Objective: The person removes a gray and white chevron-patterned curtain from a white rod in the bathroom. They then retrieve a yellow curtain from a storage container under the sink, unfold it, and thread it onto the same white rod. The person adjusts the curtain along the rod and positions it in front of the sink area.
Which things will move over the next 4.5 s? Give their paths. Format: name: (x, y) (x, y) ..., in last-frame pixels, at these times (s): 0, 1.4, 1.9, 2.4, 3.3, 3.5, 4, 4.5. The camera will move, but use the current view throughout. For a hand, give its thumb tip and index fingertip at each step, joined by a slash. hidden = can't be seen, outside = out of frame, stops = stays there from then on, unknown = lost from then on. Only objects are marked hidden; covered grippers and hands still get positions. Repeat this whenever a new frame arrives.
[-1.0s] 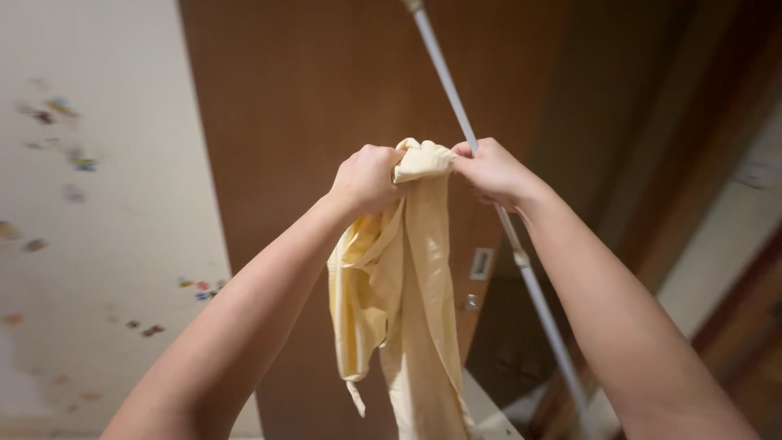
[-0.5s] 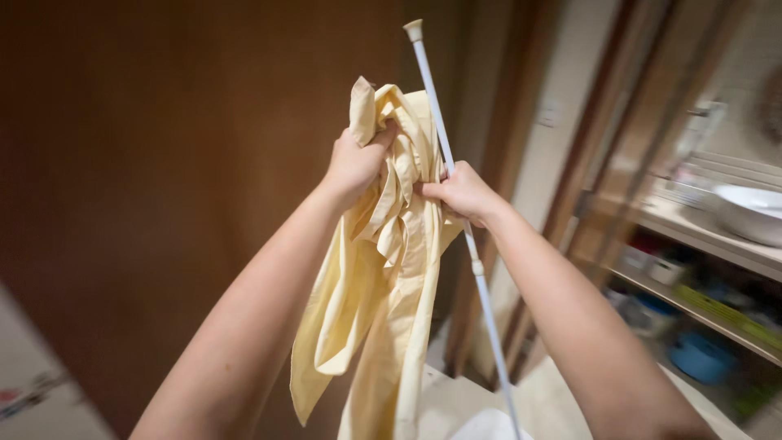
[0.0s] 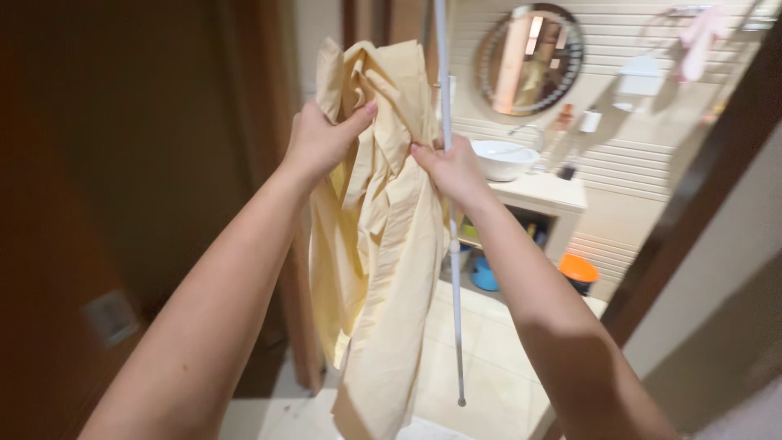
yellow curtain: (379, 232) (548, 127) (565, 128) (578, 129) (566, 159) (569, 163) (570, 166) (572, 174)
white curtain rod: (453, 220) (607, 122) (617, 127) (624, 130) (627, 148) (624, 148) (632, 165) (634, 165)
right hand: (415, 148)/(415, 143) (589, 75)/(590, 75) unknown

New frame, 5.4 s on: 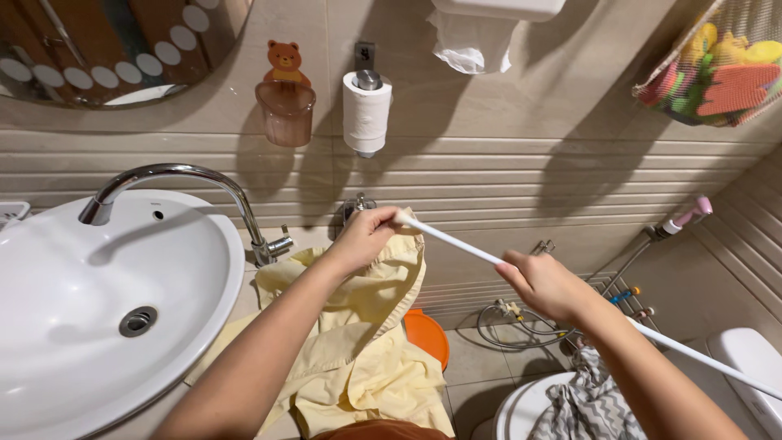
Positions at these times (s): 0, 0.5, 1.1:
right hand: (499, 263)/(504, 266) (507, 265)/(517, 276) (496, 268)/(508, 282)

